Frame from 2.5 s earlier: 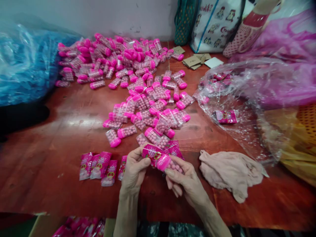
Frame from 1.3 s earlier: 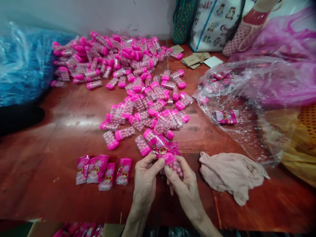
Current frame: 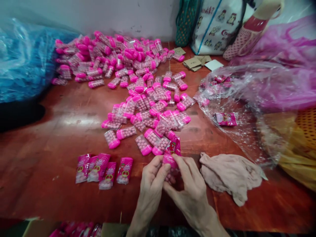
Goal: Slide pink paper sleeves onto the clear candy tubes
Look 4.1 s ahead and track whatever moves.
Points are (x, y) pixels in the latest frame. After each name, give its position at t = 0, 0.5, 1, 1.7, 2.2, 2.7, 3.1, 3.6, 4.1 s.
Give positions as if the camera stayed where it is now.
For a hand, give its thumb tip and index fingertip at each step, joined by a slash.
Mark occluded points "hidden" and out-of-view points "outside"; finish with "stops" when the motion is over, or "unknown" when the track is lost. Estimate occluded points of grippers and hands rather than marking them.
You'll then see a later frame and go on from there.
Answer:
clear candy tube with pink cap: (169, 169) (165, 163) (173, 168) (175, 170) (174, 161) (165, 156) (167, 156) (165, 154) (166, 160)
pink printed sleeve: (172, 150) (177, 147) (186, 154) (187, 156) (177, 143) (161, 137) (163, 141) (161, 139) (161, 144)
left hand: (170, 164)/(172, 165) (174, 165)/(173, 160) (179, 172)/(176, 168) (184, 171)/(174, 157) (171, 156)/(172, 150) (161, 148)/(161, 147) (168, 147)/(173, 145) (160, 145)/(165, 152) (161, 153)/(164, 160)
right hand: (167, 174)/(171, 156) (182, 172)/(195, 144) (175, 164)/(175, 159) (174, 163)/(173, 167) (179, 156)/(174, 157) (170, 165)/(166, 161) (173, 165)/(168, 167) (173, 158)/(168, 163) (173, 163)/(170, 169)

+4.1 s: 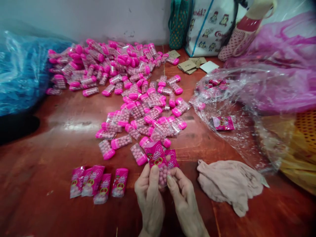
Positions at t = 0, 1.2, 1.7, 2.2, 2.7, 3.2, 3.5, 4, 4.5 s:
clear candy tube with pink cap: (160, 172) (169, 166) (168, 161) (173, 174) (182, 175) (181, 184) (182, 183) (179, 180) (165, 177)
pink printed sleeve: (156, 155) (163, 150) (164, 146) (175, 154) (192, 164) (185, 172) (187, 172) (184, 170) (164, 173)
left hand: (156, 166)/(159, 172) (156, 166)/(161, 176) (161, 169)/(166, 172) (172, 176)/(176, 179) (177, 185)/(183, 181) (181, 197)/(180, 192) (174, 192)/(170, 189) (171, 196)/(166, 179) (166, 177)/(167, 177)
right hand: (168, 175)/(165, 182) (170, 172)/(167, 181) (170, 168)/(166, 175) (178, 164)/(172, 158) (179, 177)/(176, 172) (170, 180)/(171, 184) (172, 184)/(168, 190) (168, 191)/(169, 206) (163, 205)/(160, 190)

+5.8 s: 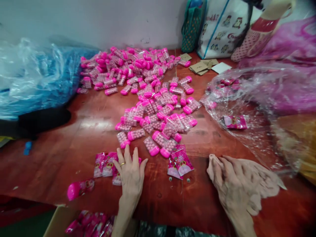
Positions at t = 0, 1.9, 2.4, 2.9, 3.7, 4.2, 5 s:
right hand: (216, 163)/(220, 160) (219, 165)/(218, 167) (220, 164)/(218, 167) (230, 171)/(226, 168) (190, 160)/(196, 162) (191, 158)/(189, 164) (185, 166)/(186, 171)

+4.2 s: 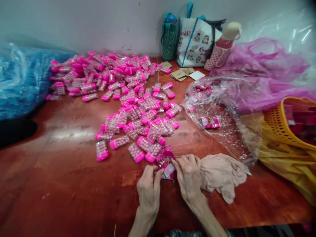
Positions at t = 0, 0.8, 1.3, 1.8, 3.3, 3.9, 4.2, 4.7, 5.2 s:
pink printed sleeve: (166, 165) (168, 160) (164, 165) (158, 162) (149, 170) (143, 167) (135, 169) (124, 164) (124, 160)
clear candy tube with pink cap: (145, 144) (145, 144) (145, 144) (145, 144) (145, 144) (145, 144) (145, 144) (148, 145) (146, 159)
left hand: (162, 169)/(160, 171) (167, 160)/(167, 162) (165, 161)/(164, 162) (156, 158)/(150, 155) (136, 162)/(137, 168) (141, 169)/(141, 164) (131, 166)/(133, 162) (117, 162)/(118, 157) (119, 161)/(121, 152)
right hand: (175, 160)/(174, 167) (169, 169)/(170, 173) (166, 169)/(165, 182) (167, 165)/(162, 171) (159, 166)/(158, 177) (150, 165)/(149, 175) (153, 154)/(152, 163) (149, 147)/(151, 146) (148, 161)/(151, 159)

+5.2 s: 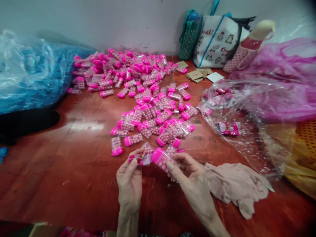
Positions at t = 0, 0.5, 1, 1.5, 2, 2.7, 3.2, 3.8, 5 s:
pink printed sleeve: (140, 159) (143, 162) (141, 157) (141, 152) (143, 154) (150, 151) (153, 151) (152, 148) (172, 150)
clear candy tube with pink cap: (163, 161) (163, 171) (162, 165) (163, 164) (161, 165) (163, 164) (162, 166) (161, 163) (170, 167)
left hand: (137, 159)/(138, 150) (140, 160)/(141, 150) (147, 158)/(140, 148) (147, 157)/(152, 153) (146, 161)/(151, 154) (156, 158)/(160, 157) (160, 157)/(162, 158) (153, 154)/(161, 153) (168, 164)/(173, 164)
right hand: (167, 163)/(168, 161) (168, 167)/(167, 169) (166, 167)/(163, 161) stops

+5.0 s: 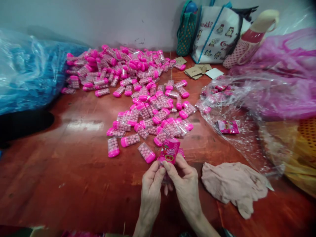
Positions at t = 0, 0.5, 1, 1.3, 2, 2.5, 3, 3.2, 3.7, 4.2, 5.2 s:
pink printed sleeve: (169, 151) (183, 156) (187, 158) (189, 159) (180, 152) (180, 148) (177, 150) (173, 147) (167, 148) (159, 149) (159, 148)
clear candy tube with pink cap: (167, 169) (172, 171) (173, 172) (173, 176) (169, 167) (177, 168) (175, 170) (172, 165) (169, 165) (164, 166) (165, 164)
left hand: (165, 166)/(170, 166) (177, 179)/(176, 173) (179, 180)/(178, 178) (181, 183)/(181, 181) (172, 167)/(170, 177) (166, 165)/(167, 161) (166, 164)/(170, 162) (163, 160)/(166, 162) (161, 164)/(165, 167) (163, 156)/(164, 159) (168, 155)/(172, 161)

